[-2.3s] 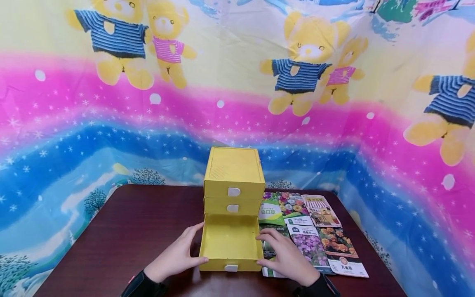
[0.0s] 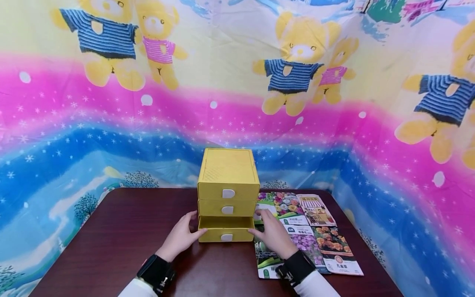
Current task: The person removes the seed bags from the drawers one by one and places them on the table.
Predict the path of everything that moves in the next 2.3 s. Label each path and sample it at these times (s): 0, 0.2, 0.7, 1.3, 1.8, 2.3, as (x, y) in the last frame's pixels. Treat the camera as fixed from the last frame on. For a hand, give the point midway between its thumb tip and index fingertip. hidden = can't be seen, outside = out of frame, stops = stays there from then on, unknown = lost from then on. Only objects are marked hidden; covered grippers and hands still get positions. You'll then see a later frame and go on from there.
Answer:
right hand: (252, 222) (252, 219) (251, 214) (251, 212) stops

